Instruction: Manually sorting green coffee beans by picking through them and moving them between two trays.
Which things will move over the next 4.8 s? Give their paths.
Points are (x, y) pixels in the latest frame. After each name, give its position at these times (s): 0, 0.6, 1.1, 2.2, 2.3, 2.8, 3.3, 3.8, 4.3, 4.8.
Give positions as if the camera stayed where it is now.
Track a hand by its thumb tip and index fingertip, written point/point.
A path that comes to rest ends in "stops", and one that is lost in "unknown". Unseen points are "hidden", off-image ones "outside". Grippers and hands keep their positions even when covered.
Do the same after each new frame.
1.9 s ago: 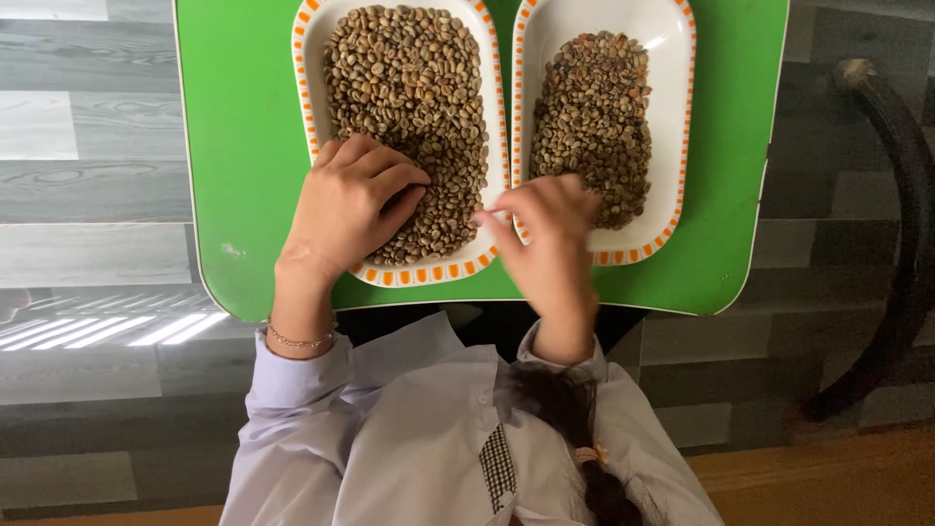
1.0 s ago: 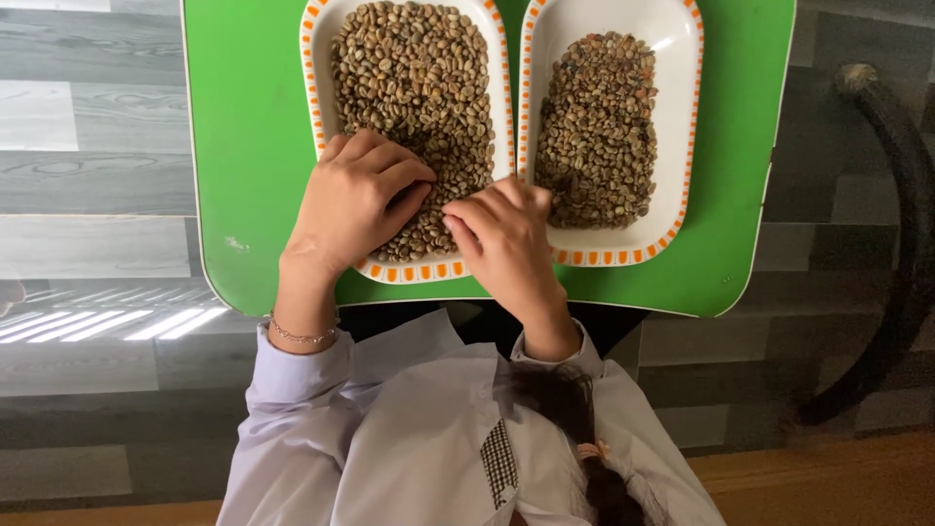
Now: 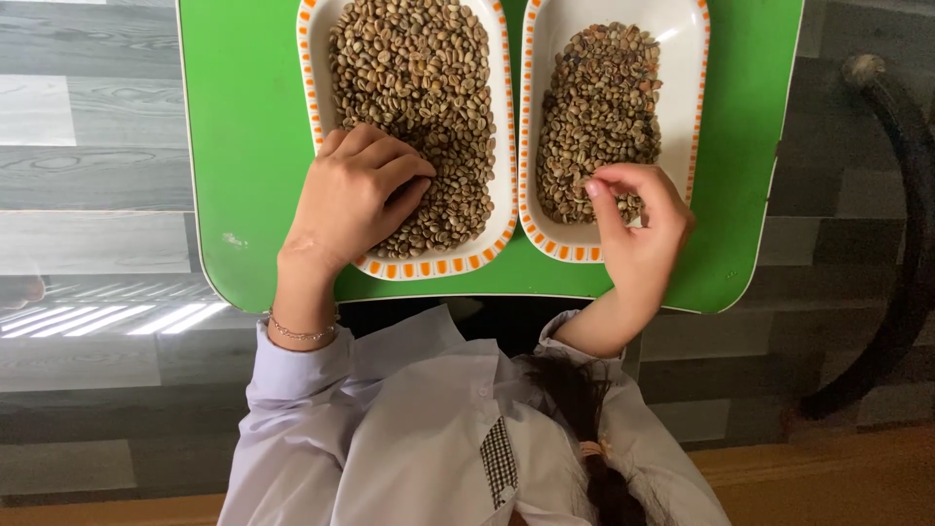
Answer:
left hand: (424, 180)/(421, 175) (424, 179)/(421, 173) (424, 177)/(419, 171) (431, 168)/(417, 171) (427, 166)/(415, 171) (427, 163)/(412, 170) (426, 161)/(413, 169) stops
right hand: (589, 177)/(594, 176) (523, 199)/(530, 186) (480, 177)/(482, 180) (476, 191)/(486, 169) (473, 189)/(483, 178) (516, 177)/(535, 181) (478, 186)/(484, 175) (435, 202)/(443, 193) (457, 194)/(459, 199) (455, 198)/(455, 196)

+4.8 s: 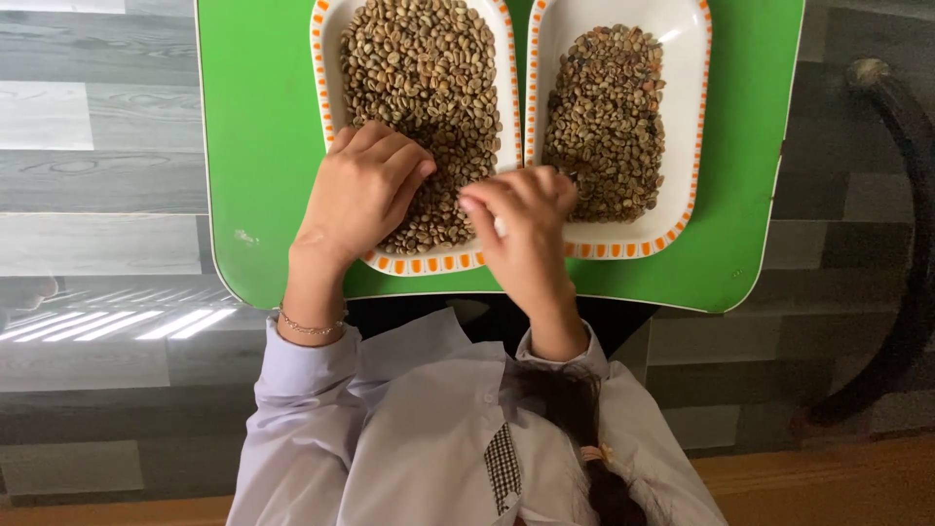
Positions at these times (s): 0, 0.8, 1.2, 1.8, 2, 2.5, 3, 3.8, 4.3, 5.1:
left hand: (427, 157)/(414, 168) (435, 178)/(424, 166) (435, 179)/(428, 166) (433, 176)/(425, 164) (433, 177)/(424, 167) (433, 176)/(428, 172) (434, 169)/(427, 170) (431, 168)/(424, 166) stops
right hand: (461, 198)/(461, 196) (466, 202)/(477, 207) (562, 161)/(574, 168) (473, 211)/(480, 211) (471, 205)/(478, 206) (593, 175)/(614, 153) (478, 186)/(483, 182) (485, 202)/(495, 182) (488, 192)/(488, 189) (599, 173)/(611, 161)

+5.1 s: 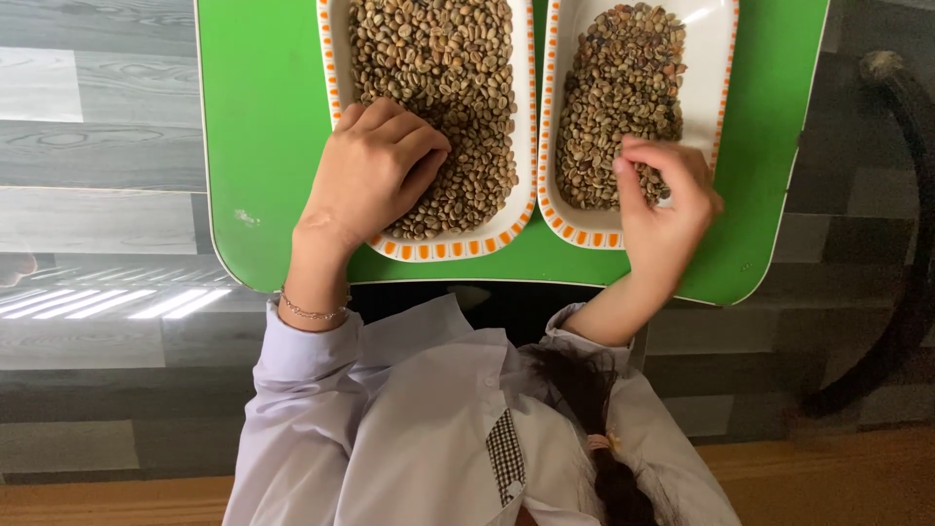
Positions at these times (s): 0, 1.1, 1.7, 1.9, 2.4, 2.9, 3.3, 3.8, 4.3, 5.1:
green coffee bean: hidden hidden hidden hidden (614, 173) (669, 156) hidden hidden hidden hidden
left hand: (435, 150)/(436, 143) (440, 147)/(433, 147) (418, 143)/(429, 137) (417, 145)/(428, 136) (436, 144)/(433, 147) (445, 150)/(439, 146) (444, 148)/(437, 144) (438, 152)/(428, 152) (441, 144)/(431, 147) (433, 146)/(426, 147)
right hand: (615, 161)/(628, 148) (479, 172)/(477, 172) (461, 205)/(458, 190) (433, 206)/(437, 200) (614, 167)/(623, 166) (661, 155)/(671, 149) (499, 196)/(513, 179) (516, 191)/(521, 187) (605, 166)/(633, 153) (511, 173)/(531, 170)

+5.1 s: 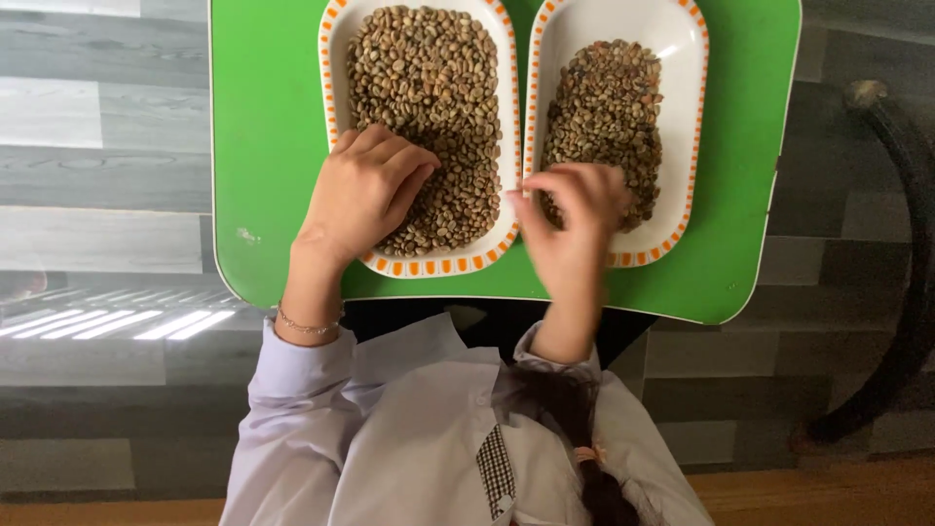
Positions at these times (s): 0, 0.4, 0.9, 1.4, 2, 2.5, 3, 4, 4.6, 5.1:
right hand: (503, 190)/(521, 187) (548, 176)/(584, 146) (437, 214)/(451, 216) (441, 209)/(452, 214) (604, 191)/(604, 184) (605, 184)/(606, 174) (468, 195)/(479, 185) (574, 192)/(586, 193) (640, 167)/(646, 153) (489, 205)/(499, 193)

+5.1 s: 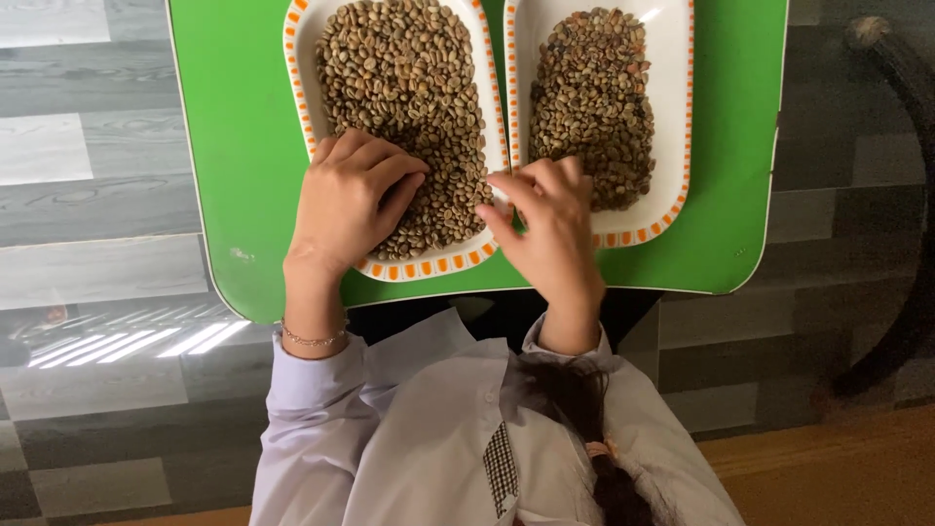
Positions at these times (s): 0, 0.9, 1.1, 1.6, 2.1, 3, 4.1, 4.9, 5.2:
green coffee bean: hidden hidden hidden hidden (479, 200) (622, 166) hidden hidden hidden
right hand: (479, 200)/(488, 186) (567, 175)/(577, 175) (601, 168)/(608, 164) (497, 201)/(491, 187) (469, 198)/(468, 200) (617, 168)/(627, 167) (612, 169)/(599, 154) (464, 201)/(472, 197) (595, 187)/(617, 190)

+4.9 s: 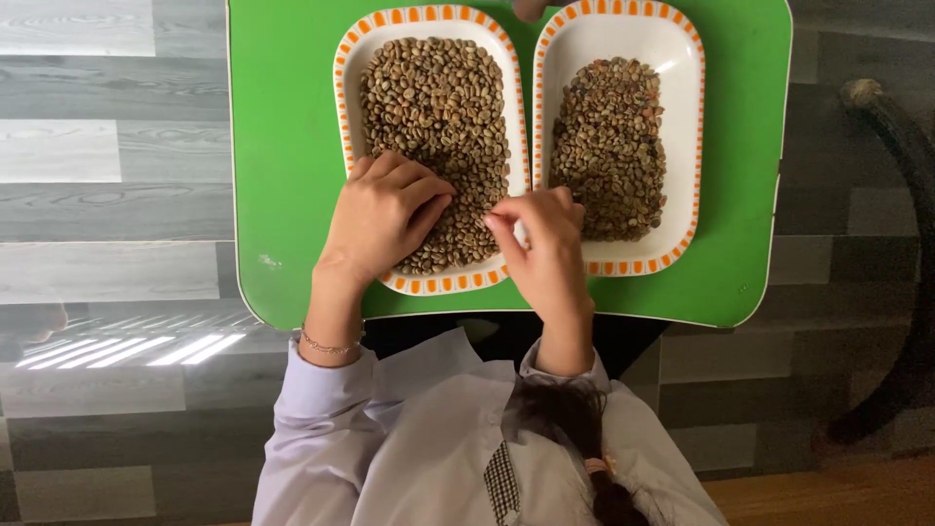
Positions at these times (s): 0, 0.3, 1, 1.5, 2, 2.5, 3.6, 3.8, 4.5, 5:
right hand: (484, 219)/(492, 216) (609, 213)/(630, 216) (476, 209)/(489, 210) (486, 215)/(490, 214) (591, 226)/(620, 233) (498, 232)/(507, 224) (544, 208)/(556, 194) (467, 203)/(473, 194) (574, 201)/(595, 182) (478, 207)/(485, 208)

